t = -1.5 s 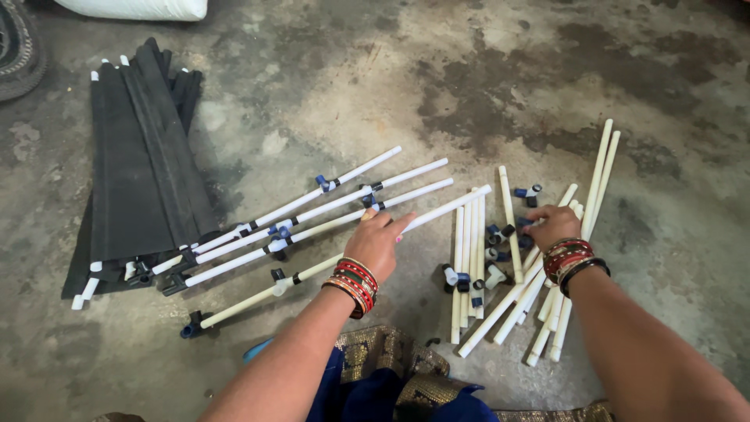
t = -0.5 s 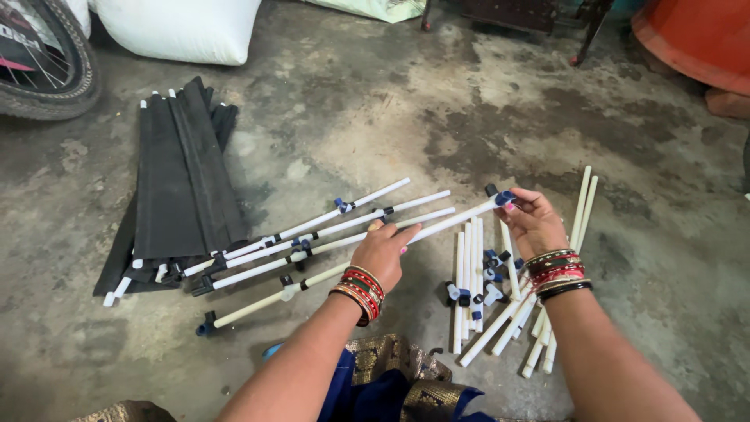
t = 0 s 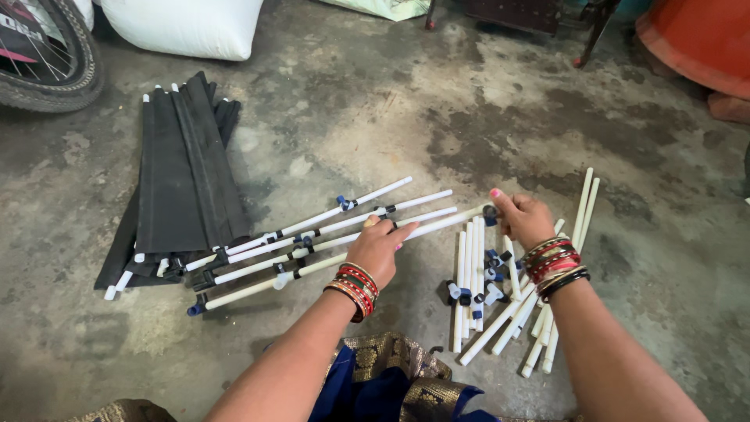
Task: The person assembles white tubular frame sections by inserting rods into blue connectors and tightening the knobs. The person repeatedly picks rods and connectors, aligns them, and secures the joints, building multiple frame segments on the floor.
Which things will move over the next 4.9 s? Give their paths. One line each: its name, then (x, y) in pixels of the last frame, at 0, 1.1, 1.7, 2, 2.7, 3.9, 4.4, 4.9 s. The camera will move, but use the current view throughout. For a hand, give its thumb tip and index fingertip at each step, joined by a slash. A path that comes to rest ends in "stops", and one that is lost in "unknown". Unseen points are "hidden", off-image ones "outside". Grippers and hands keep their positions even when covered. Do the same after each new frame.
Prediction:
long white rod assembly with connectors: (342, 258) (347, 260) (348, 267) (349, 268) (349, 268) (340, 268) (337, 267) (330, 270)
blue, white and black connector: (526, 219) (526, 219) (526, 219) (530, 223) (514, 209) (497, 196) (494, 203) (479, 217)
right hand: (496, 197)/(496, 213) (518, 196)/(514, 196) (517, 246)/(522, 240) (544, 236)/(534, 212) (521, 217)/(516, 208) (498, 204)/(497, 206) (494, 212)/(497, 209) (484, 226)/(483, 227)

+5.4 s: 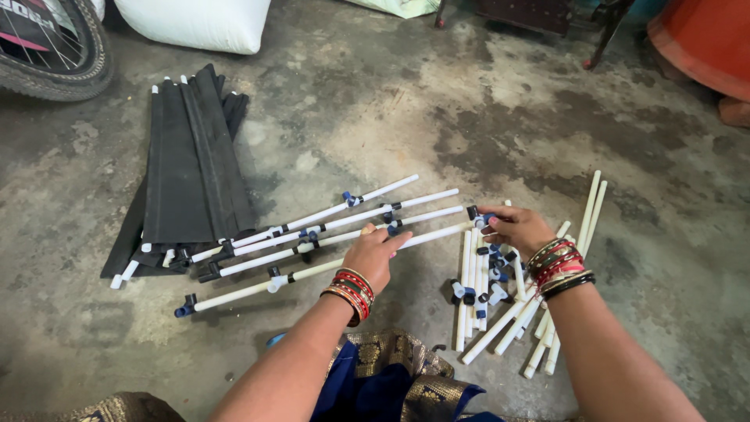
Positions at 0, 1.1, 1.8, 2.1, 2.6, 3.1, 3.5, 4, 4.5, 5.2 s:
blue, white and black connector: (480, 218) (480, 211) (484, 223) (483, 220) (485, 226) (490, 226) (494, 248) (494, 248) hidden hidden
left hand: (386, 254)/(409, 236) (390, 251)/(411, 231) (391, 254)/(413, 235) (390, 254)/(412, 235) (390, 258)/(412, 238) (388, 259)/(411, 239) (385, 262)/(410, 243) (386, 263)/(408, 246) (390, 267)/(413, 250) (387, 268)/(411, 252)
right hand: (492, 218)/(481, 211) (497, 207)/(495, 206) (497, 212)/(495, 205) (498, 213)/(498, 211) (496, 220)/(489, 214) (504, 218)/(501, 229) (499, 265)/(512, 261) (483, 292)/(483, 285) (499, 251)/(495, 238) (501, 248)/(497, 236)

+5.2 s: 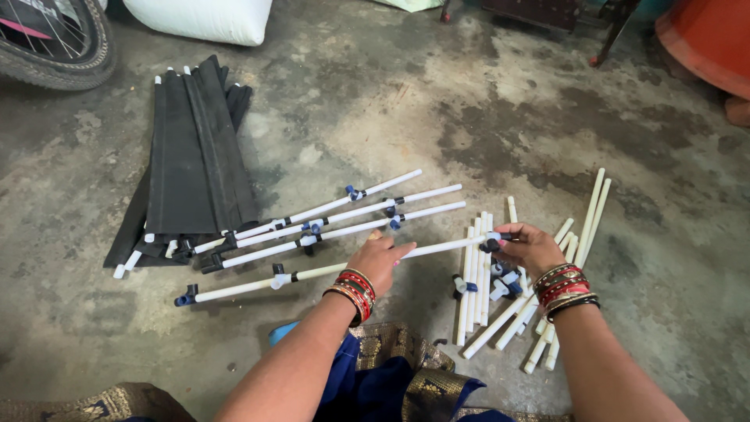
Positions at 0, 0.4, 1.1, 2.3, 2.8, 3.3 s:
right hand: (503, 244)/(499, 232) (501, 251)/(496, 242) (500, 246)/(492, 233) (494, 235)/(490, 246) (502, 217)/(500, 248) (503, 216)/(501, 231)

